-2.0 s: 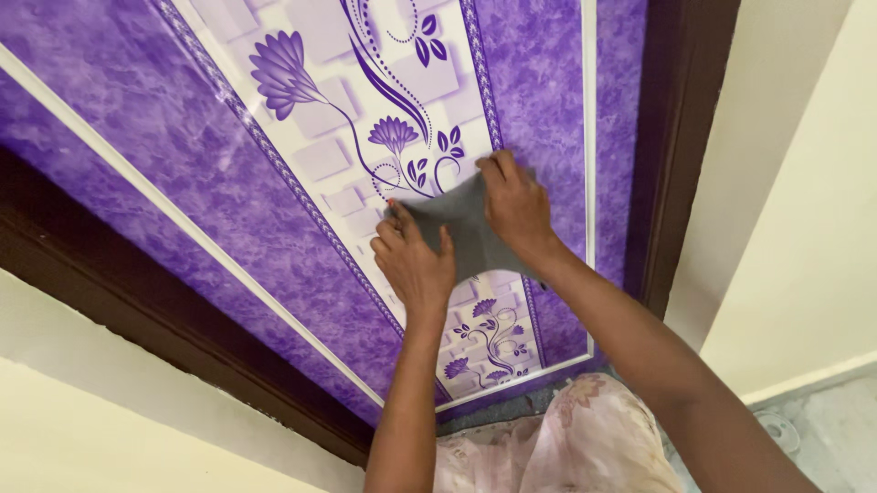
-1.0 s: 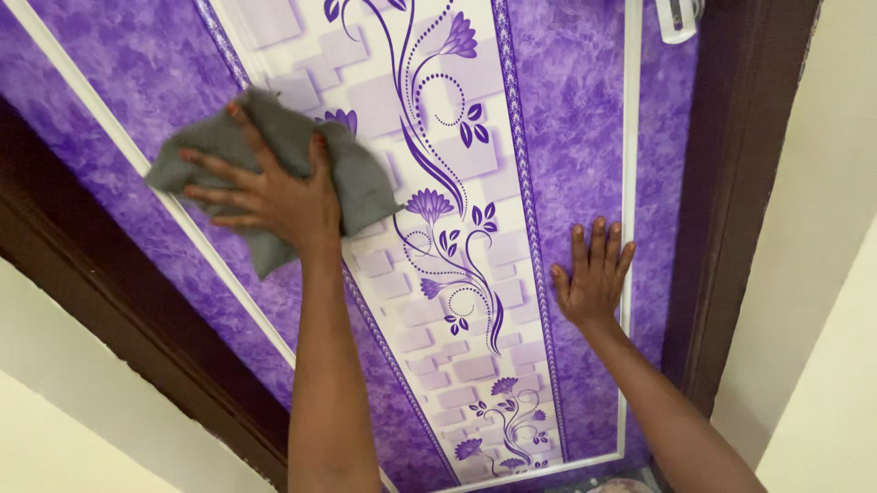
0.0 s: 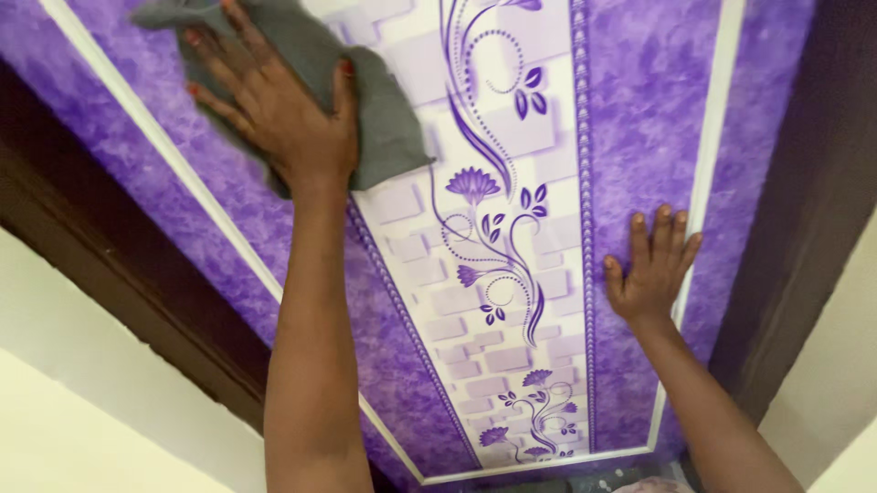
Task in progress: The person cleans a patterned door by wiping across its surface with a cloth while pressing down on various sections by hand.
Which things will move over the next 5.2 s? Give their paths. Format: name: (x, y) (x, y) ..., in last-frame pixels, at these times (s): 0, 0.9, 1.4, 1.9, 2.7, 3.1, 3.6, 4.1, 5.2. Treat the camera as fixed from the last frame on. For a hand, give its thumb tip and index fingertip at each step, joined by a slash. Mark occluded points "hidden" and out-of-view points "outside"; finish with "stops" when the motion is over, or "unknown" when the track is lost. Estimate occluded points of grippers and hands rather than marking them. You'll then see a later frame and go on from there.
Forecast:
gray cleaning cloth: (295, 89) (373, 409) (375, 163) (552, 267) (277, 245) (324, 360) (398, 384) (449, 325) (435, 54)
left hand: (356, 61)/(249, 18) (379, 386)/(339, 392) (418, 129)/(333, 103) (597, 279)/(620, 241) (314, 214)/(234, 191) (365, 326)/(288, 322) (442, 365)/(379, 346) (430, 395)/(384, 380) (428, 394)/(388, 381)
right hand: (609, 256)/(639, 214) (616, 257)/(649, 214) (627, 248)/(660, 206) (635, 245)/(667, 206) (623, 267)/(653, 225) (631, 263)/(664, 221) (452, 449)/(444, 435) (424, 354)/(451, 313) (392, 100)/(418, 20)

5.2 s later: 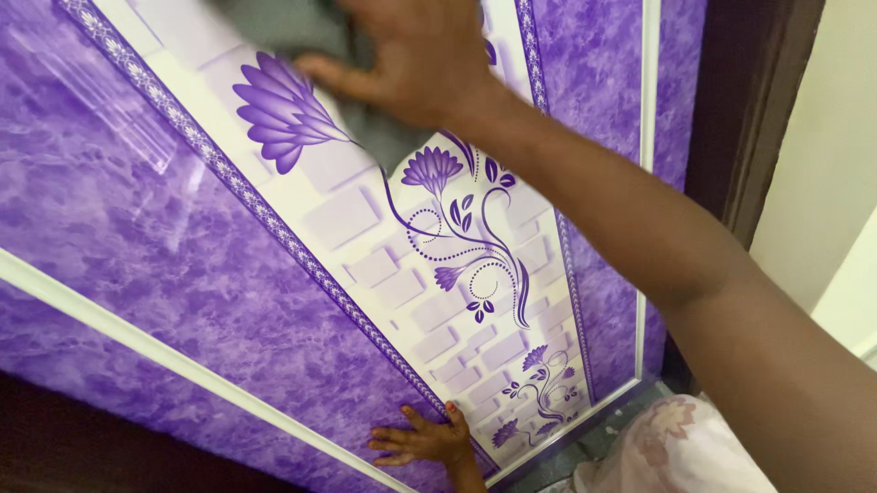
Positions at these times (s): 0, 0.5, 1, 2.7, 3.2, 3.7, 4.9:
gray cleaning cloth: (336, 48) outside (654, 150) (339, 378) (273, 276) (354, 446) (510, 316)
right hand: (308, 109)/(303, 19) outside (613, 184)/(650, 130) (360, 410)/(313, 413) (291, 295)/(258, 260) (369, 476)/(332, 470) (501, 360)/(475, 343)

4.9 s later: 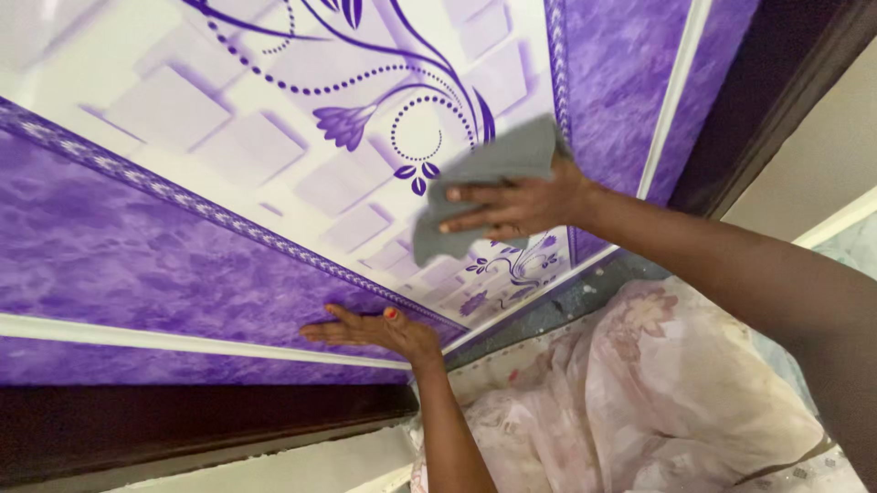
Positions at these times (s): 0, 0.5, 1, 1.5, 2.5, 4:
gray cleaning cloth: (491, 185) (473, 339) (492, 311) (562, 150) outside outside
left hand: (389, 311)/(326, 303) (403, 307)/(323, 327) (391, 303)/(315, 329) (392, 286)/(315, 310) (511, 371)/(441, 357) (536, 406)/(477, 367)
right hand: (479, 240)/(446, 223) (485, 334)/(479, 330) (511, 312)/(490, 325) (592, 179)/(535, 199) outside outside

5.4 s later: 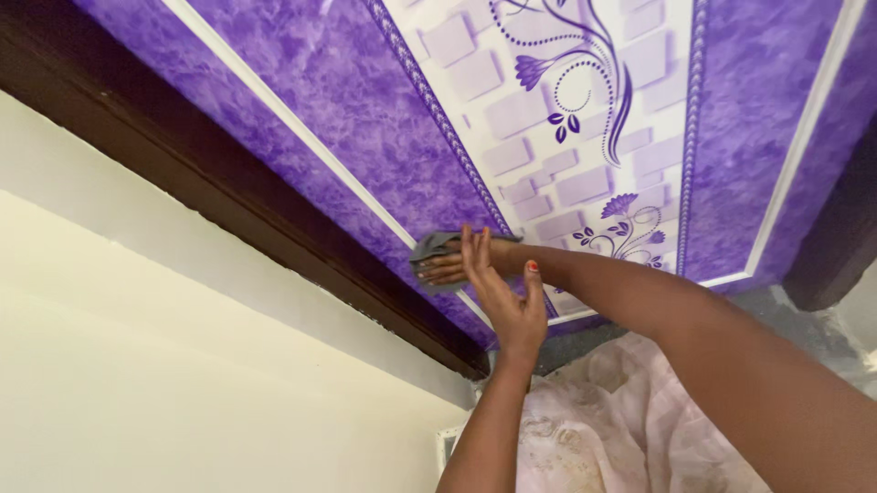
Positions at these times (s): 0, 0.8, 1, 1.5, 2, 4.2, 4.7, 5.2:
gray cleaning cloth: (441, 257) outside outside (776, 54) outside (493, 134) (503, 246) (641, 183)
left hand: (528, 259)/(481, 229) (589, 384)/(564, 359) (630, 378)/(604, 348) (626, 330)/(606, 309) (609, 344)/(598, 329) (440, 199)/(402, 172) (424, 197)/(396, 167) (420, 187)/(401, 156)
right hand: (474, 290)/(431, 282) (720, 49)/(689, 3) (698, 76)/outside (705, 132)/(722, 40) outside (482, 160)/(472, 103) (487, 267)/(471, 249) (610, 205)/(624, 166)

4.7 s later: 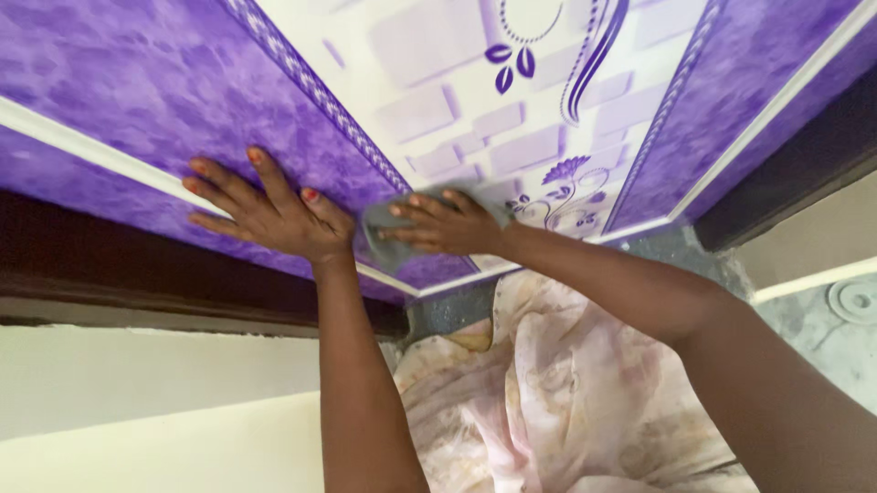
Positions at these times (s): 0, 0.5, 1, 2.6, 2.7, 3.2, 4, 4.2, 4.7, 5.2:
gray cleaning cloth: (425, 223) (583, 135) outside hidden outside (143, 158) (556, 158) (463, 243) (508, 264) (619, 185)
left hand: (305, 190)/(246, 149) (296, 173)/(251, 128) (285, 153)/(241, 102) (284, 157)/(239, 114) (289, 160)/(248, 119) (321, 168)/(274, 140) (332, 174)/(281, 148) (343, 176)/(288, 145) (350, 195)/(291, 168) (351, 193)/(289, 161)
right hand: (408, 249)/(385, 235) (547, 164)/(564, 114) outside unknown

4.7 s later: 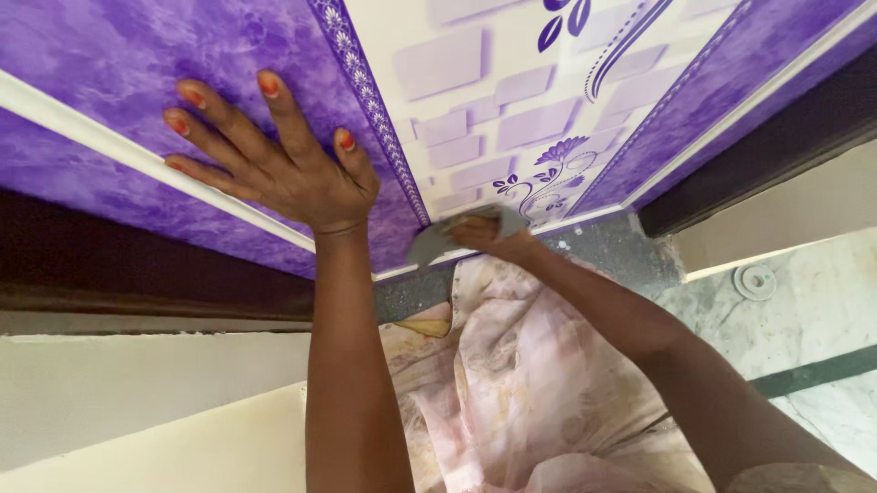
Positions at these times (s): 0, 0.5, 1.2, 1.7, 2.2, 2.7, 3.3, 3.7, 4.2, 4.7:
gray cleaning cloth: (463, 233) (594, 169) (435, 241) (479, 205) (575, 175) (461, 222) (653, 164) (584, 210) (507, 266) (546, 321)
left hand: (329, 131)/(259, 80) (327, 129)/(254, 69) (272, 146)/(174, 111) (241, 129)/(202, 102) (248, 128)/(170, 104) (276, 114)/(176, 63) (243, 102)/(223, 78) (240, 106)/(232, 87) (346, 105)/(273, 47) (477, 302)/(486, 289)
right hand: (485, 240)/(472, 225) (550, 188)/(568, 157) (439, 227)/(408, 231) (477, 218)/(464, 200) (517, 185)/(551, 158) (461, 235)/(432, 217) (632, 152)/(684, 152) (590, 179)/(596, 190) (523, 229)/(486, 232) (591, 306)/(548, 298)

